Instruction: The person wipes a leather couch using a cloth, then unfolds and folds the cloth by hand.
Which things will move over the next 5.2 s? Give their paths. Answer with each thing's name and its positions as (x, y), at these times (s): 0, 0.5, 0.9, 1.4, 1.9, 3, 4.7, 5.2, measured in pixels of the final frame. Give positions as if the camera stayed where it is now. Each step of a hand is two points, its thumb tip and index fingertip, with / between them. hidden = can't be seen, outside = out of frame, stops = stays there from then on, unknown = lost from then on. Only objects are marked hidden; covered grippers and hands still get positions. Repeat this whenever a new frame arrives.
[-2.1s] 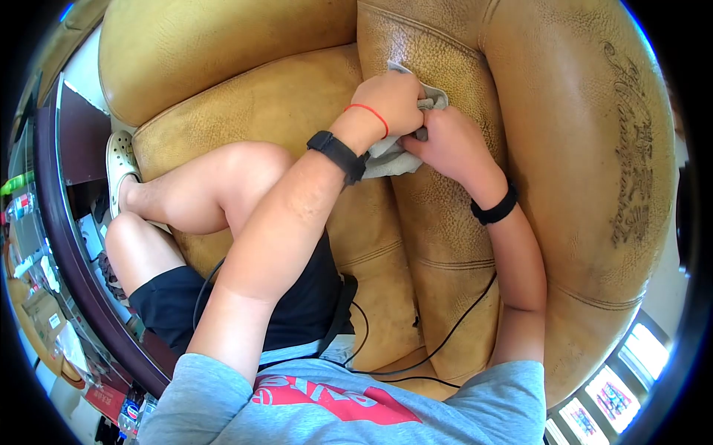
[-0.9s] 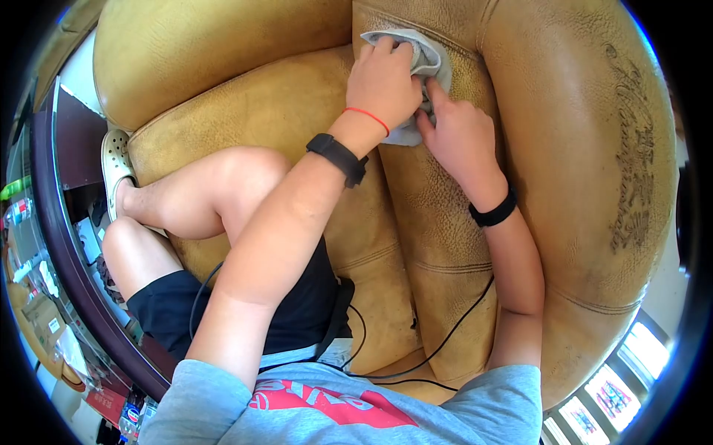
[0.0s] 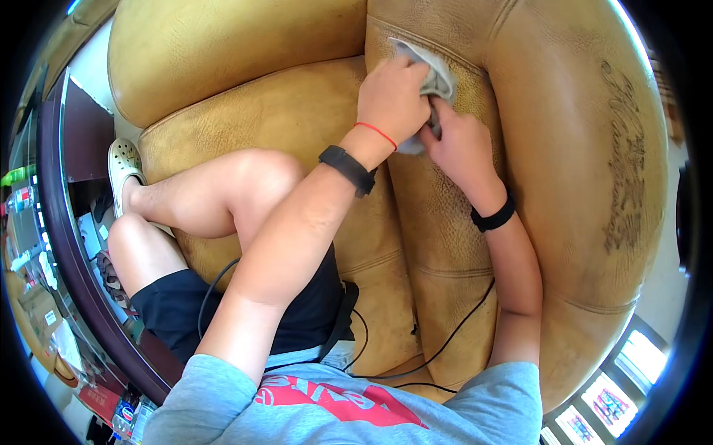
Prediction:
light grey cleaning cloth: (432, 85) (420, 98) (409, 149) (409, 164) (448, 86) (403, 174) hidden hidden
left hand: (425, 95)/(420, 79) (412, 91)/(405, 80) (408, 129)/(404, 122) (411, 141)/(403, 137) (432, 101)/(446, 83) (418, 143)/(418, 139) unknown
right hand: (427, 126)/(430, 104) (437, 127)/(436, 98) (432, 137)/(432, 136) (428, 149)/(428, 146) (445, 120)/(455, 120) (423, 160)/(426, 153) unknown

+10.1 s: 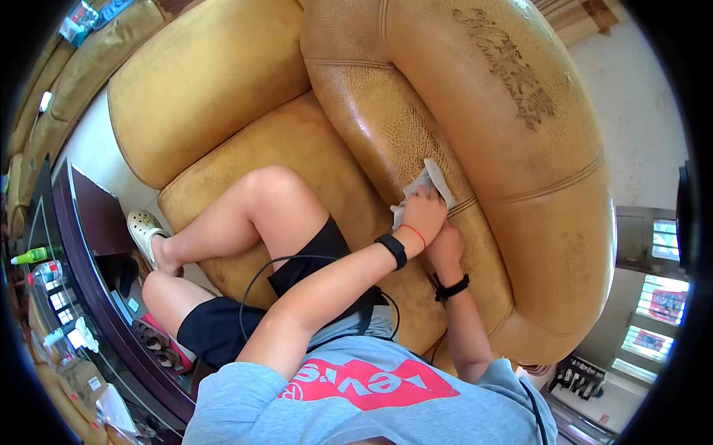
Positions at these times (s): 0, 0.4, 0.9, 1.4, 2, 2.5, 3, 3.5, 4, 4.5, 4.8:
light grey cleaning cloth: (428, 187) (447, 187) (428, 149) (389, 156) (364, 109) (380, 98) (380, 95) (379, 126) (364, 111) (342, 119) (347, 117)
left hand: (434, 211)/(432, 202) (443, 211)/(449, 197) (419, 160)/(421, 144) (384, 143)/(397, 134) (354, 95)/(352, 81) (346, 96)/(340, 87) (347, 100)/(342, 93) (351, 90)/(374, 83) (315, 83)/(345, 76) (265, 103)/(307, 85) (296, 109)/(301, 85)
right hand: (423, 225)/(434, 214) (430, 227)/(443, 213) (409, 173)/(416, 171) (396, 162)/(398, 161) (390, 109)/(383, 95) (412, 77)/(402, 64) (409, 78)/(400, 66) (408, 80)/(405, 54) (395, 79)/(382, 88) (413, 66)/(397, 70) (419, 62)/(394, 71)

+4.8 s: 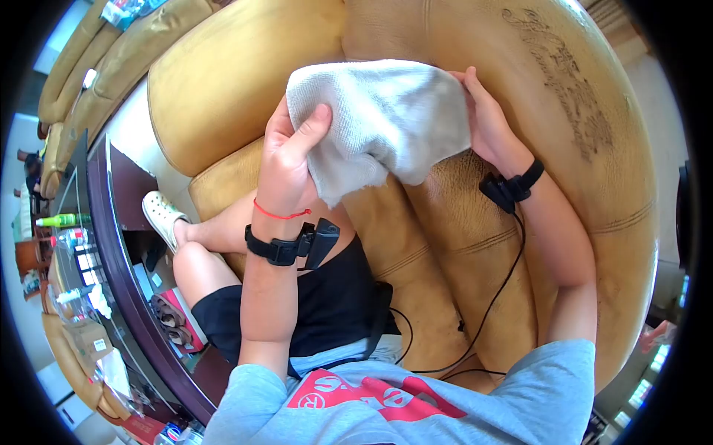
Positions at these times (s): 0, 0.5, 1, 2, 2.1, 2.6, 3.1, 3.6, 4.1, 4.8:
light grey cleaning cloth: (377, 125) (365, 108) (362, 119) (401, 140) (384, 133) (341, 135) (338, 130) (333, 150) (292, 169) (241, 105)
left hand: (311, 111)/(320, 84) (278, 90)/(308, 56) (251, 61)/(309, 27) (309, 85)/(344, 48) (292, 93)/(321, 51) (264, 136)/(262, 115) (260, 135)/(250, 126) (263, 170)/(262, 162) (220, 193)/(221, 185) (214, 132)/(199, 111)
right hand: (465, 67)/(438, 76) (434, 95)/(407, 130) (424, 146)/(404, 175) (431, 138)/(402, 146) (428, 137)/(400, 141) (438, 100)/(435, 86) (420, 128)/(420, 113) (428, 128)/(425, 121) (406, 143)/(405, 142) (302, 89)/(303, 83)

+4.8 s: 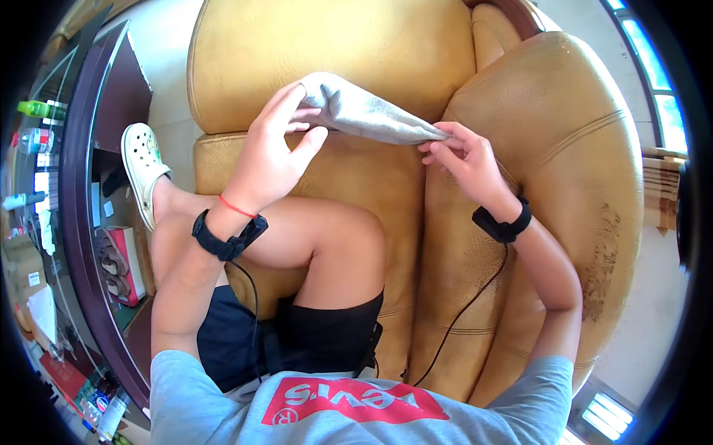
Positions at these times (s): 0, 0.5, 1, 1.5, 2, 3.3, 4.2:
light grey cleaning cloth: (365, 113) (368, 87) (373, 88) (374, 83) (385, 68) (388, 89) (382, 78)
left hand: (322, 128)/(308, 83) (326, 99)/(311, 57) (333, 100)/(338, 64) (331, 88)/(343, 60) (351, 56)/(355, 33) (374, 86)/(370, 84) (374, 85)/(377, 74)
right hand: (435, 144)/(430, 133) (428, 118)/(442, 74) (404, 108)/(399, 66) (406, 68)/(409, 52) (404, 83)/(412, 54) (396, 95)/(397, 91) (400, 84)/(400, 69)

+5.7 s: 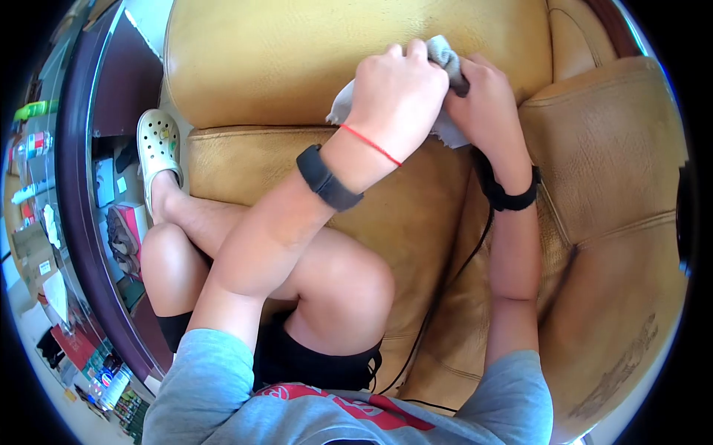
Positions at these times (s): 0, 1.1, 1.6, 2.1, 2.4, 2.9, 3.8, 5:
light grey cleaning cloth: (439, 85) (457, 57) (475, 59) (443, 37) (451, 42) (446, 103) (444, 56) (444, 65)
left hand: (418, 85)/(415, 83) (438, 81)/(443, 54) (468, 84)/(441, 66) (438, 35)/(410, 11) (423, 77)/(431, 24) (434, 92)/(424, 80) (421, 91)/(425, 61) (422, 80)/(429, 72)
right hand: (449, 87)/(452, 77) (478, 80)/(481, 58) (501, 69)/(506, 45) (476, 55)/(495, 46) (494, 65)/(514, 33) (464, 88)/(465, 62) (477, 79)/(483, 45) (459, 92)/(459, 65)

